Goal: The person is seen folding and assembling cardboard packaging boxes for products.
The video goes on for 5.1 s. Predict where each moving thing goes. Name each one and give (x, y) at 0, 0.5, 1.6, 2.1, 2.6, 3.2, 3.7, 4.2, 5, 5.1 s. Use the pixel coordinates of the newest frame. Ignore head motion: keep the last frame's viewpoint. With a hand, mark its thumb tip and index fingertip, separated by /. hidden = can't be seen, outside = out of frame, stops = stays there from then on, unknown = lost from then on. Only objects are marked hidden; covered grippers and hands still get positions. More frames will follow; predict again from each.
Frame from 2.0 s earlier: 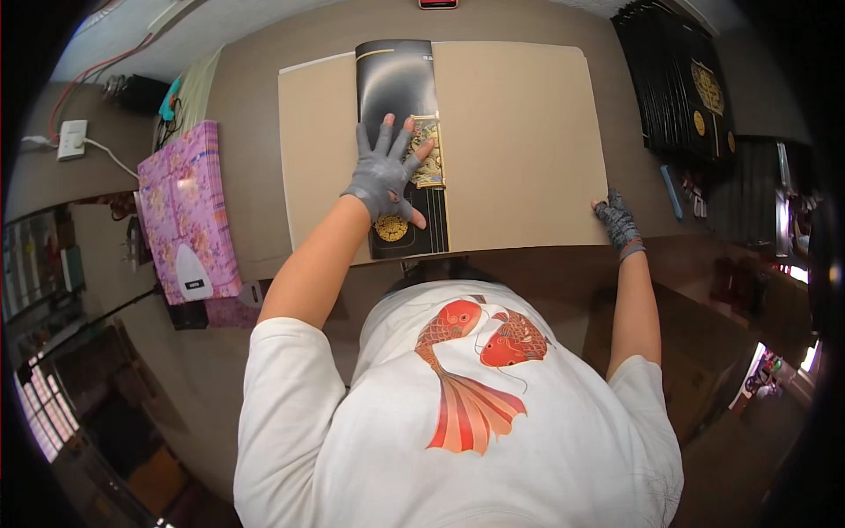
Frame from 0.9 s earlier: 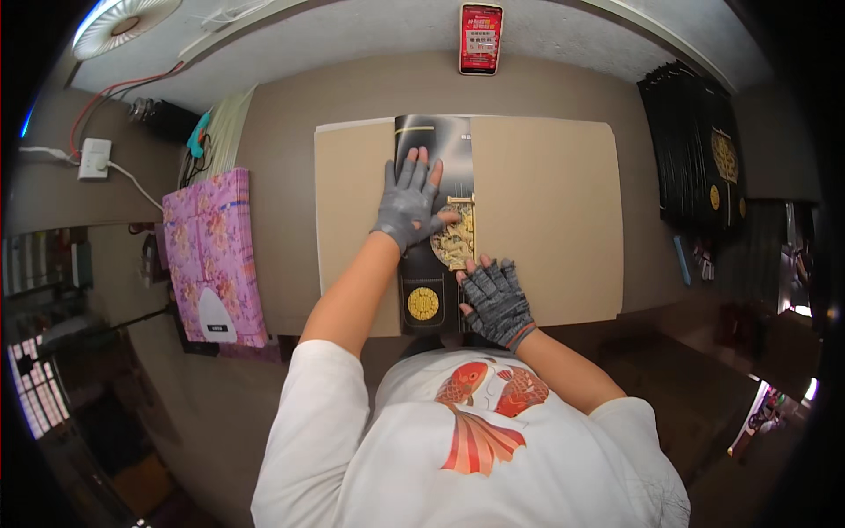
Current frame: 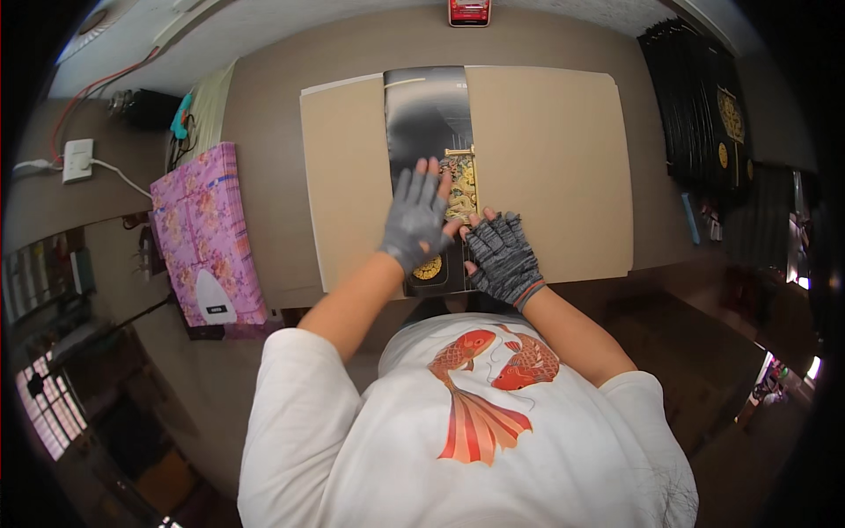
left hand: (455, 221)/(447, 172) (462, 241)/(453, 197) (452, 239)/(442, 196) (457, 239)/(448, 178) (458, 240)/(452, 179) (457, 240)/(452, 180) (474, 247)/(459, 175) (471, 249)/(461, 184) (460, 270)/(451, 178) (460, 271)/(452, 179)
right hand: (470, 264)/(467, 231) (485, 256)/(479, 226) (628, 209)/(625, 159) (481, 202)/(478, 169) (481, 201)/(477, 169) unknown

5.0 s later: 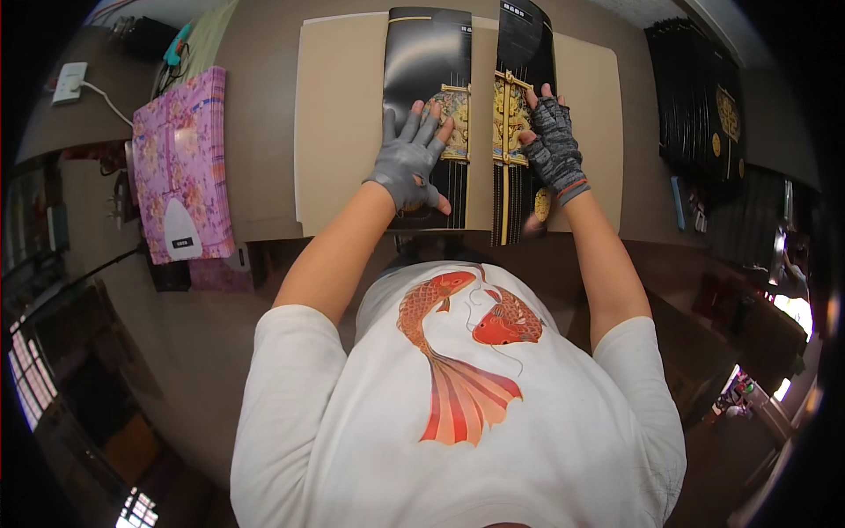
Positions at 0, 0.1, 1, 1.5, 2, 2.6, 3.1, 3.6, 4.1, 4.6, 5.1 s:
black and gold printed cardboard sheet: (473, 121) (473, 123) (471, 116) (474, 117) (478, 109) (478, 107) (481, 105) (479, 109) (477, 105) stops
left hand: (445, 211)/(447, 117) (445, 212)/(447, 118) (446, 213)/(461, 129) (446, 215)/(457, 128) (468, 186)/(462, 129) (466, 186)/(463, 162) (460, 170)/(461, 142) (466, 188)/(460, 138) (454, 119)/(459, 68) (456, 77)/(455, 37) (459, 248)/(432, 177)
right hand: (516, 131)/(528, 91) (516, 131)/(524, 91) (493, 139)/(507, 96) (490, 138)/(504, 96) (489, 139)/(505, 98) (509, 29)/(530, 4) (497, 239)/(501, 192) (469, 146)/(477, 116) (473, 154)/(477, 117) (471, 152)/(476, 115) (450, 149)/(451, 120)

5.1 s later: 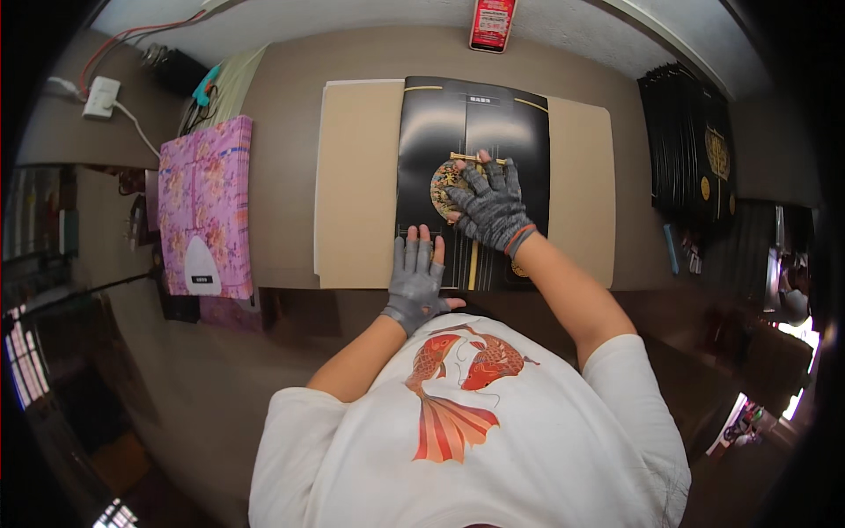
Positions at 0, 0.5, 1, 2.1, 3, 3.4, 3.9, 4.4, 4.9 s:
black and gold printed cardboard sheet: (473, 178) (479, 186) (478, 195) (470, 191) (446, 179) (465, 189) (480, 187) stops
right hand: (454, 212)/(455, 185) (602, 231)/(604, 203) (463, 237)/(479, 241) (456, 204)/(471, 182) (370, 122)/(368, 97) (361, 315)/(336, 300) (646, 226)/(653, 207) (486, 236)/(497, 193) (472, 233)/(491, 192)

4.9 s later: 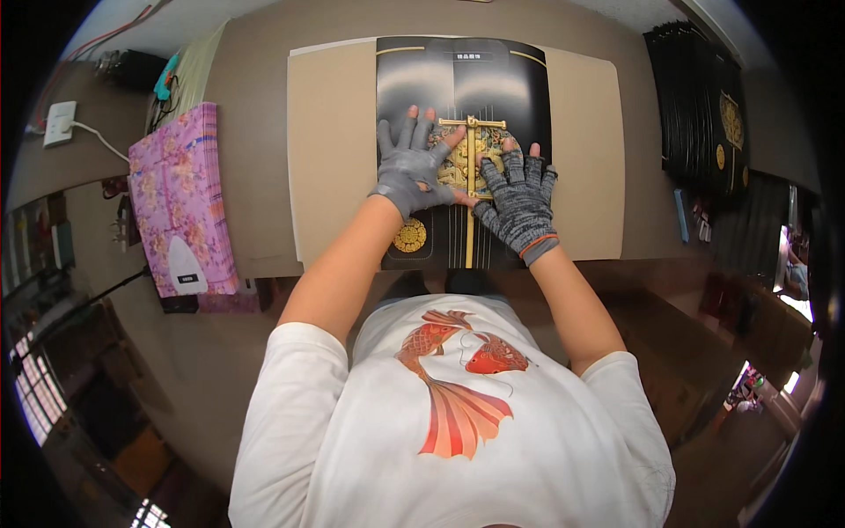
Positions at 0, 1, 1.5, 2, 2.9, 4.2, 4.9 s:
black and gold printed cardboard sheet: (466, 150) (465, 155) (468, 150) (464, 152) (521, 158) (729, 120) (729, 120)
left hand: (470, 206)/(460, 129) (457, 198)/(456, 143) (458, 195)/(454, 133) (411, 241)/(389, 190) (448, 229)/(442, 239) (411, 179)/(321, 154) (418, 186)/(325, 164)
right hand: (467, 203)/(486, 156) (502, 40)/(528, 14) (498, 170)/(519, 124) (507, 277)/(516, 248) (533, 243)/(527, 254) (649, 108)/(649, 94) (496, 23)/outside

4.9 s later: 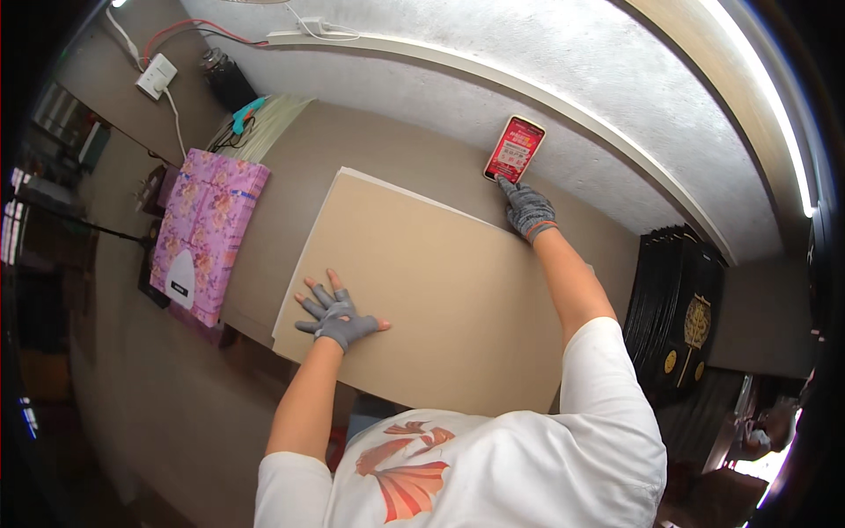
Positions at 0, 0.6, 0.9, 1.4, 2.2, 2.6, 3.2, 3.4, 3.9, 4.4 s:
right hand: (511, 206)/(502, 174) (519, 186)/(533, 150) (508, 258)/(519, 225) (510, 352)/(543, 328) (504, 160)/(532, 129) (500, 167)/(527, 141) (505, 207)/(519, 178) (504, 205)/(521, 176) unknown

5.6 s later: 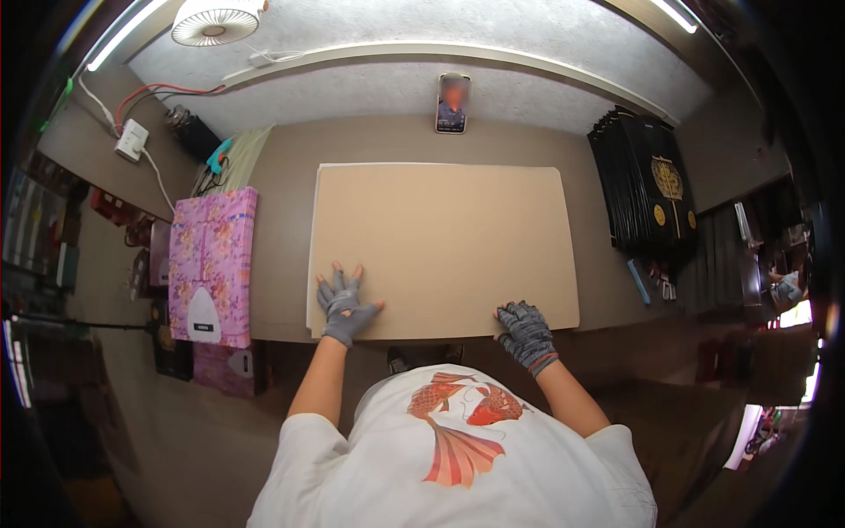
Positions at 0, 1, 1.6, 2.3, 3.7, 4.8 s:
left hand: (382, 307)/(355, 267) (321, 280)/(328, 279) (314, 283)/(311, 266) (431, 297)/(419, 240) unknown
right hand: (499, 337)/(500, 311) (509, 340)/(508, 321) (563, 280)/(561, 274) (566, 266)/(564, 251) (560, 265)/(565, 265) (440, 283)/(443, 250)

